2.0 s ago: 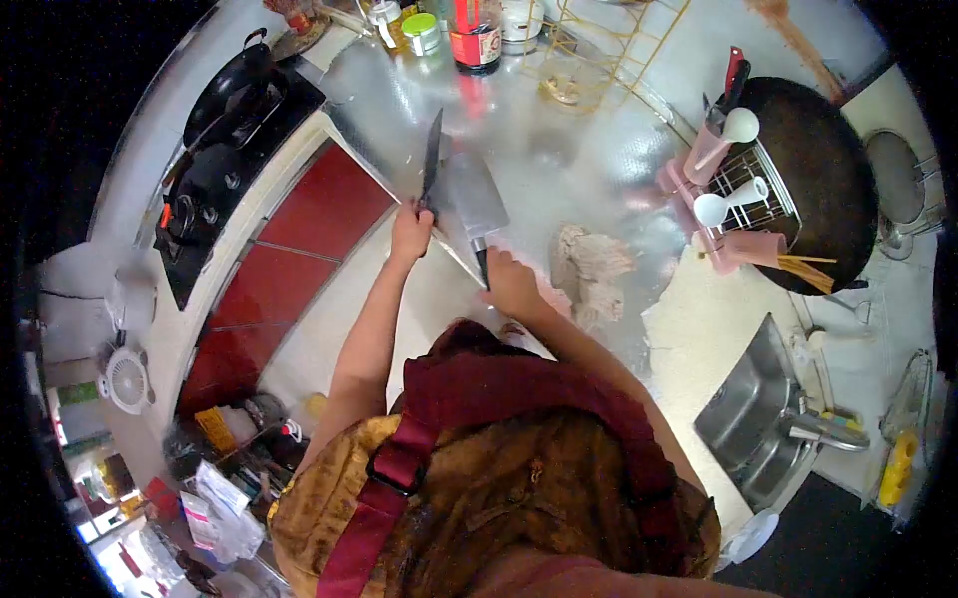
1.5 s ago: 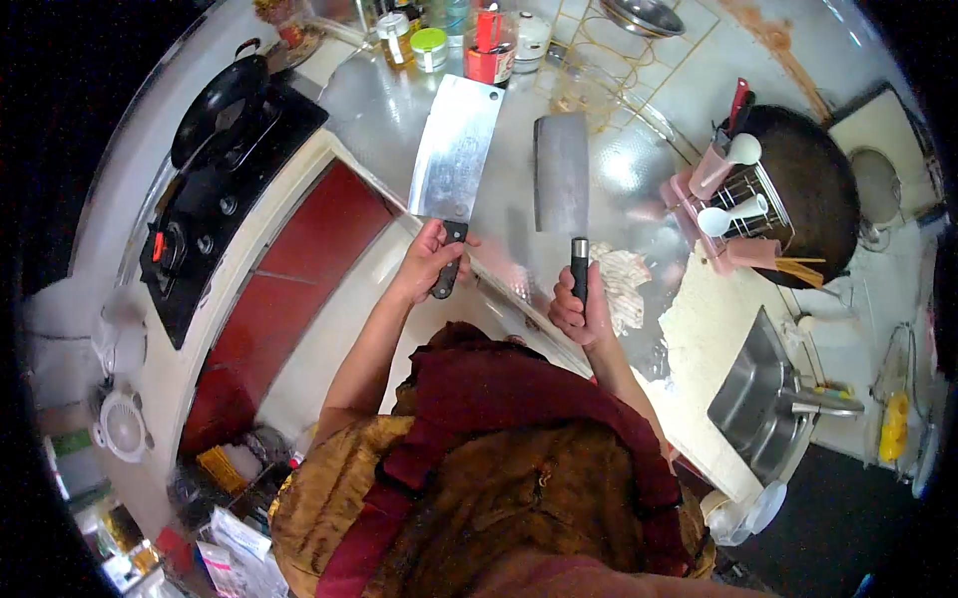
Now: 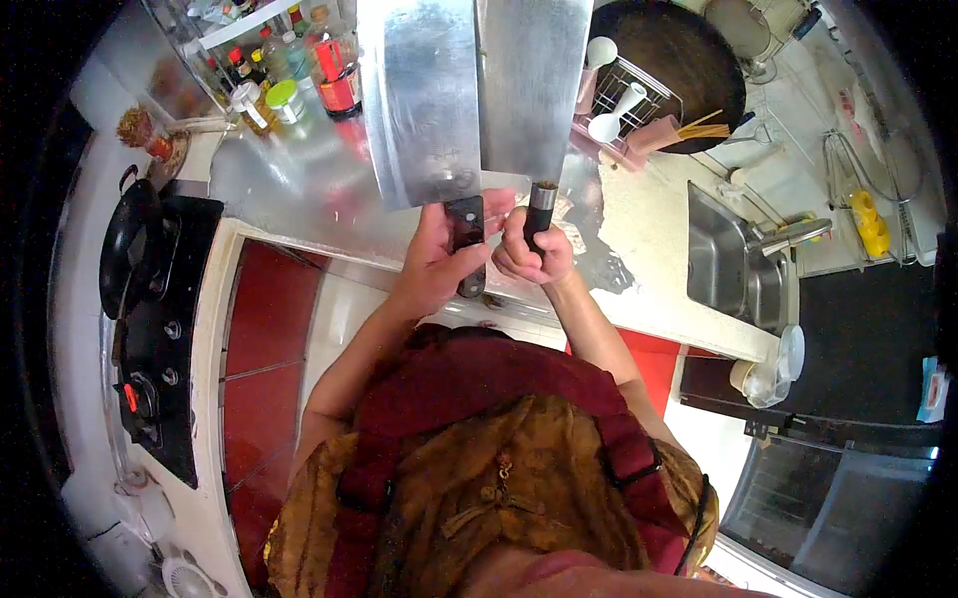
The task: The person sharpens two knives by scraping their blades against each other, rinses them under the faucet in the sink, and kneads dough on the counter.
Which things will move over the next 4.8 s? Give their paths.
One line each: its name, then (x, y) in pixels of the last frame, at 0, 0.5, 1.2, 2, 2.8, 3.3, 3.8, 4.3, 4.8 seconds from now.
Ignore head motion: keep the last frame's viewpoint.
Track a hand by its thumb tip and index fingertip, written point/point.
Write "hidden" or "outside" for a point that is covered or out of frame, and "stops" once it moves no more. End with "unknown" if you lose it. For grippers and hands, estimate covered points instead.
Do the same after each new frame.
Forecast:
shiny cleaver with riveted black handle: (430, 120) (451, 104) (416, 107) (590, 162) (754, 250) (743, 212) (695, 199) (683, 230) (654, 248)
dull gray cleaver with round black handle: (531, 102) (534, 95) (482, 98) (641, 186) (674, 288) (672, 284) (693, 294) (707, 290) (682, 304)
left hand: (485, 246)/(478, 190) (492, 225)/(484, 172) (455, 167)/(469, 138) (591, 213)/(603, 222) (738, 317)/(743, 288) (750, 276)/(744, 236) (683, 260)/(680, 247) (668, 281)/(662, 269) (634, 298)/(630, 279)
right hand: (545, 237)/(512, 236) (527, 225)/(501, 232) (479, 230)/(470, 209) (608, 279)/(602, 263) (682, 334)/(688, 325) (680, 315)/(692, 298) (690, 311)/(698, 299) (729, 322)/(728, 315) (708, 324)/(708, 320)

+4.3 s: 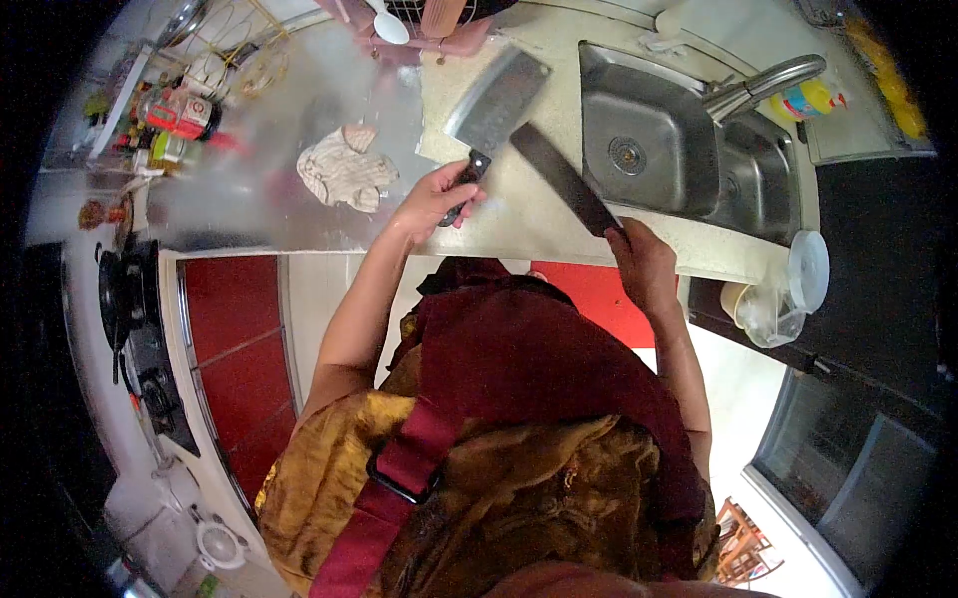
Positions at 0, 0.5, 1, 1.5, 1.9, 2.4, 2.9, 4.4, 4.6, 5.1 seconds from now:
shiny cleaver with riveted black handle: (494, 108) (496, 143) (491, 147) (491, 143) (493, 143) (497, 146) (497, 145) (493, 140) (496, 145) (524, 124)
dull gray cleaver with round black handle: (570, 185) (547, 212) (522, 211) (510, 213) (509, 216) (508, 222) (505, 228) (536, 212) (546, 211) (550, 200)
left hand: (476, 188)/(481, 171) (476, 216)/(466, 193) (470, 227)/(453, 206) (469, 224)/(453, 207) (467, 224)/(454, 206) (467, 227)/(454, 208) (468, 226)/(456, 208) (455, 189)/(461, 196) (442, 215)/(435, 207) (504, 205)/(493, 191)
right hand: (613, 233)/(616, 222) (590, 239)/(593, 231) (569, 236)/(570, 229) (564, 246)/(563, 245) (560, 249)/(563, 249) (558, 258)/(563, 255) (551, 259)/(560, 254) (577, 242)/(587, 254) (583, 246)/(589, 244) (598, 247)/(592, 225)

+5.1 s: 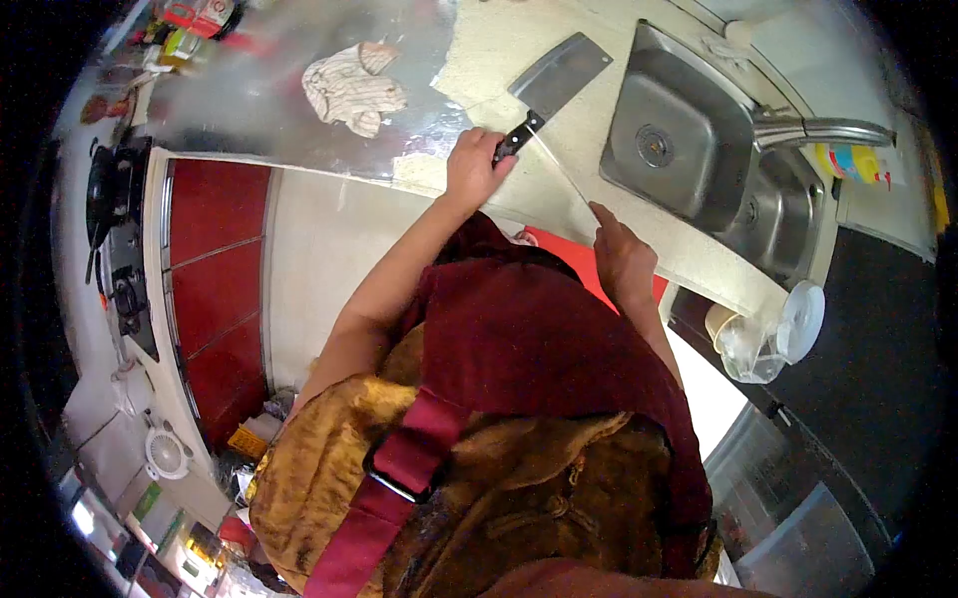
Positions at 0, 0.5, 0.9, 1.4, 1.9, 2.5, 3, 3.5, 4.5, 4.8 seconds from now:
shiny cleaver with riveted black handle: (555, 82) (586, 87) (550, 88) (477, 57) (572, 72) (581, 88) (584, 91) (582, 90) (586, 89) (592, 90)
dull gray cleaver with round black handle: (561, 169) (626, 184) (652, 171) (604, 105) (606, 159) (585, 162) (569, 172) (580, 165) (578, 170) (588, 173)
left hand: (511, 161)/(502, 143) (526, 157)/(520, 134) (513, 154)/(486, 162) (434, 140)/(434, 160) (515, 128)/(524, 132) (531, 169)/(526, 144) (531, 165)/(525, 144) (531, 166)/(523, 146) (531, 163)/(523, 145) (536, 167)/(530, 149)
right hand: (600, 232)/(599, 208) (645, 229)/(636, 243) (667, 214)/(663, 234) (614, 156)/(614, 165) (619, 210)/(626, 201) (620, 213)/(627, 207) (609, 219)/(617, 220) (612, 211)/(620, 213) (622, 215)/(624, 212) (621, 218)/(624, 214)

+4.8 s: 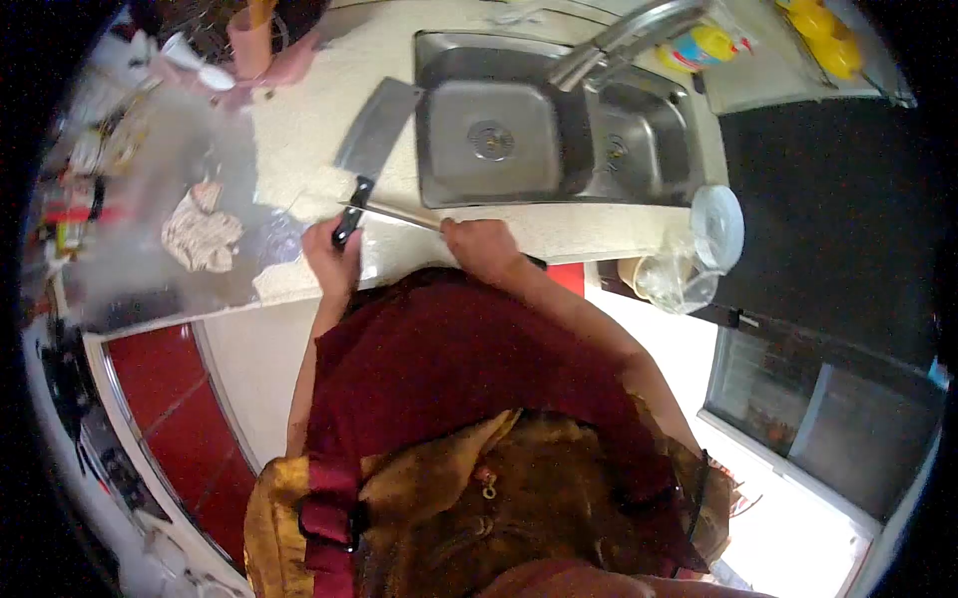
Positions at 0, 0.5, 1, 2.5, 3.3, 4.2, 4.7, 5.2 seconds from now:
shiny cleaver with riveted black handle: (376, 136) (369, 130) (373, 123) (344, 122) (336, 128) (321, 135) (327, 132) (336, 133)
dull gray cleaver with round black handle: (401, 215) (405, 179) (428, 218) (422, 185) (425, 183) (424, 184) (425, 185) (467, 166)
left hand: (359, 232)/(344, 221) (363, 228)/(346, 219) (385, 224)/(368, 219) (400, 203)/(387, 199) stops
right hand: (450, 239)/(454, 233) (457, 238)/(446, 203) (472, 277)/(448, 241) (453, 246)/(435, 211) (461, 238)/(442, 205) (455, 233)/(436, 204) (456, 232)/(439, 203) (505, 212)/(491, 180)

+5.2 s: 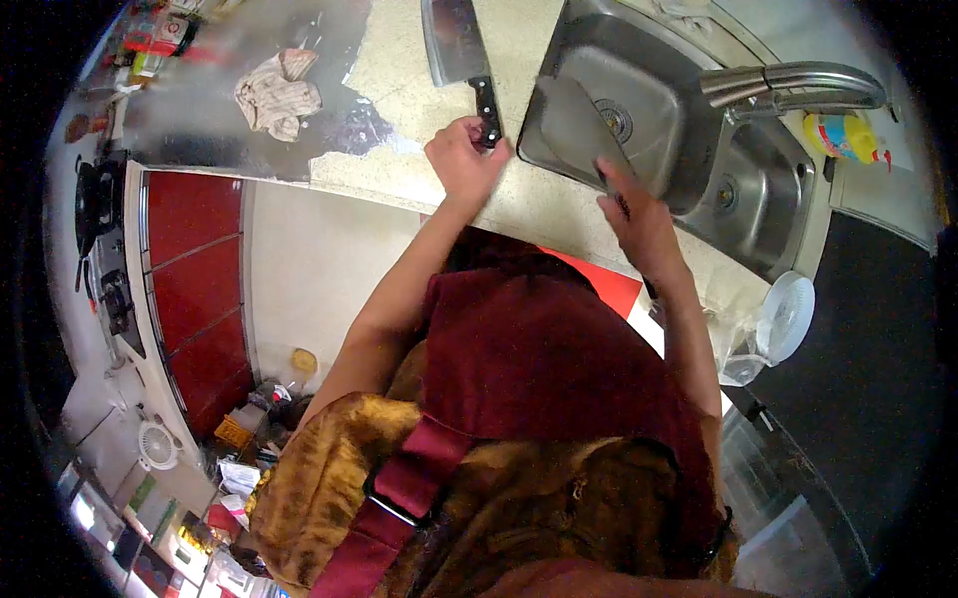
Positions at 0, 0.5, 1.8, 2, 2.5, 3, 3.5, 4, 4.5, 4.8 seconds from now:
shiny cleaver with riveted black handle: (455, 45) (480, 46) (469, 104) (464, 102) stops
dull gray cleaver with round black handle: (584, 135) (561, 162) (531, 98) (524, 94) (522, 94) (528, 98) (536, 99) (532, 100) stops
left hand: (504, 145)/(483, 130) (471, 148)/(457, 127) (440, 91)/(433, 70) (441, 90)/(434, 70) unknown
right hand: (603, 200)/(603, 161) (602, 224)/(605, 192) (591, 136)/(552, 109) (594, 130)/(553, 103) (576, 135)/(547, 104) (568, 141)/(544, 109) (572, 141)/(551, 109) (577, 142)/(549, 112) (571, 144)/(549, 112) (570, 146)/(548, 114)

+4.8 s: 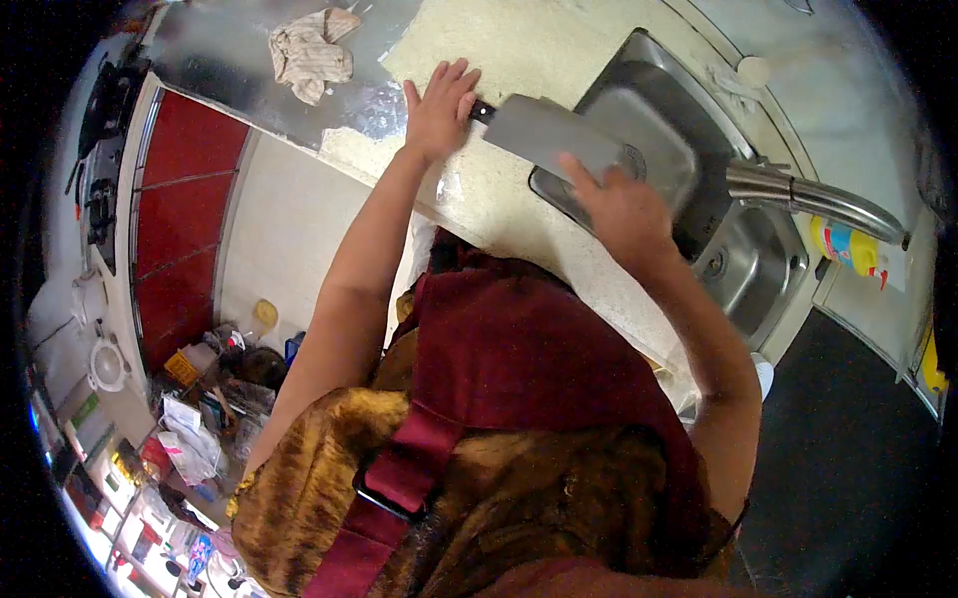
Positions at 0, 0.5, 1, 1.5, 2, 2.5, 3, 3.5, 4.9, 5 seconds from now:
shiny cleaver with riveted black handle: (486, 114) (489, 114) (492, 115) (471, 107) (456, 105) (458, 106) (457, 105) (542, 97) (572, 106) (571, 106)
dull gray cleaver with round black handle: (555, 141) (542, 131) (559, 142) (541, 134) (515, 119) (515, 122) (516, 120) (576, 142) (553, 172) (551, 170)
right hand: (583, 196)/(572, 159) (575, 189)/(561, 153) (577, 198)/(567, 162) (566, 190)/(556, 151) (545, 172)/(532, 135) (550, 170)/(531, 135) (550, 166)/(537, 131) (609, 200)/(599, 164) (580, 232)/(580, 213) (576, 233)/(576, 214)

